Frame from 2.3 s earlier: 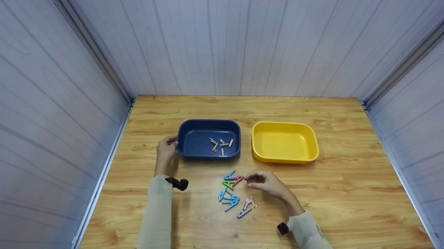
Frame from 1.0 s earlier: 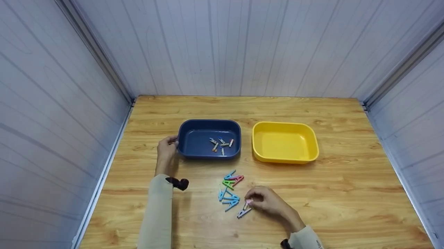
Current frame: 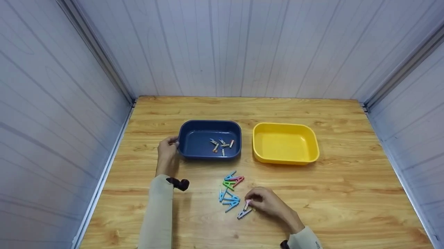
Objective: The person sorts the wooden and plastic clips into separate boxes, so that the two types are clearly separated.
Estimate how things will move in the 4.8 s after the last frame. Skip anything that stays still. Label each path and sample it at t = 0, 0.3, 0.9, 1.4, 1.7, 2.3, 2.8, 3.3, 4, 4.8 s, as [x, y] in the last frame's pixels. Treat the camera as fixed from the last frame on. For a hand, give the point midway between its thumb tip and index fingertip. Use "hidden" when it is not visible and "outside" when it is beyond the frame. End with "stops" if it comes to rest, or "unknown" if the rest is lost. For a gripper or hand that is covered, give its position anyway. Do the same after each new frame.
wooden clip with pink decoration: [247, 204] [248, 202] [247, 189] [247, 184] [247, 180] [245, 171] [241, 160] [237, 149] [228, 145] [225, 143]
right hand: [244, 199] [245, 196] [247, 185] [246, 179] [246, 175] [244, 166] [240, 156] [237, 144] [229, 140] [224, 137]

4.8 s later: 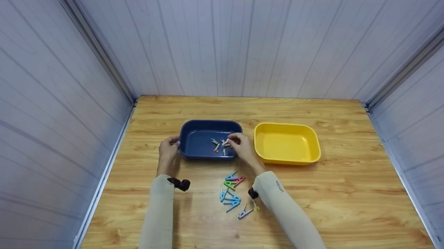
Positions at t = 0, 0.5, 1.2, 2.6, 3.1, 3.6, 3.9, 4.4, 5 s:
wooden clip with pink decoration: [226, 142] [233, 151] stops
right hand: [225, 137] [226, 137] [228, 138] [236, 145] [241, 151] [243, 161] [247, 166] [248, 180] [249, 194]

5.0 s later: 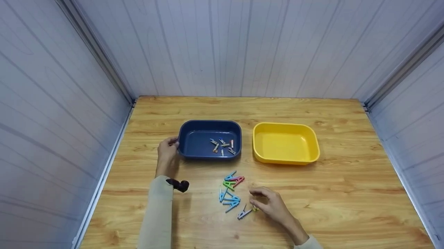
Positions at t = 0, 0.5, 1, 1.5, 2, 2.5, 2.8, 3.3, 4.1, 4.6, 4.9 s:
wooden clip with yellow decoration: [254, 206] [253, 204] [254, 204] [253, 204] [253, 206] [254, 197] [253, 190] [253, 181] [247, 167] [241, 159] [238, 155]
right hand: [248, 194] [250, 202] [252, 205] [251, 203] [252, 202] [253, 193] [254, 188] [254, 179] [248, 165] [242, 157] [238, 152]

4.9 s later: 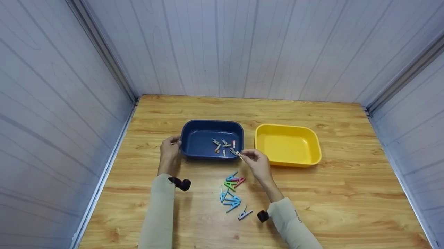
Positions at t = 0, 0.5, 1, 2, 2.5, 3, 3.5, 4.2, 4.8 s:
wooden clip with yellow decoration: [241, 156] [238, 149] [233, 143] [228, 150] stops
right hand: [240, 153] [238, 146] [233, 140] [233, 144] [235, 147] [239, 150] [242, 162] [247, 183] [243, 196]

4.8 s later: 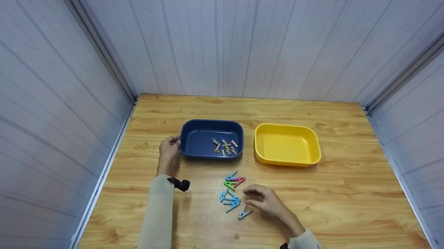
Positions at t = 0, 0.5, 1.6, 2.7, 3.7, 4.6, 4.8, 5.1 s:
pale lavender-blue plastic clip: [244, 214] [244, 214] [242, 211] [242, 179] [234, 158] [233, 160] [231, 169] [231, 177]
right hand: [243, 195] [240, 204] [240, 205] [243, 175] [236, 156] [234, 157] [232, 166] [231, 177]

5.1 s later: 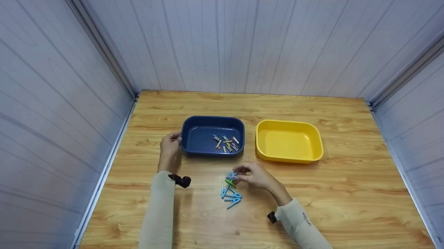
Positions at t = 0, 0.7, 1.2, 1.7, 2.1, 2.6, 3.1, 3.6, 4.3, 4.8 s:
pale lavender-blue plastic clip: [232, 174] [240, 189] stops
left hand: [179, 135] [179, 135] [179, 135] [178, 130] [182, 126] [185, 127] [191, 131] [197, 135] [207, 150] [215, 165]
right hand: [232, 173] [233, 179] [234, 175] [236, 171] [241, 166] [256, 155] [274, 145] [291, 140] [311, 138] [317, 140]

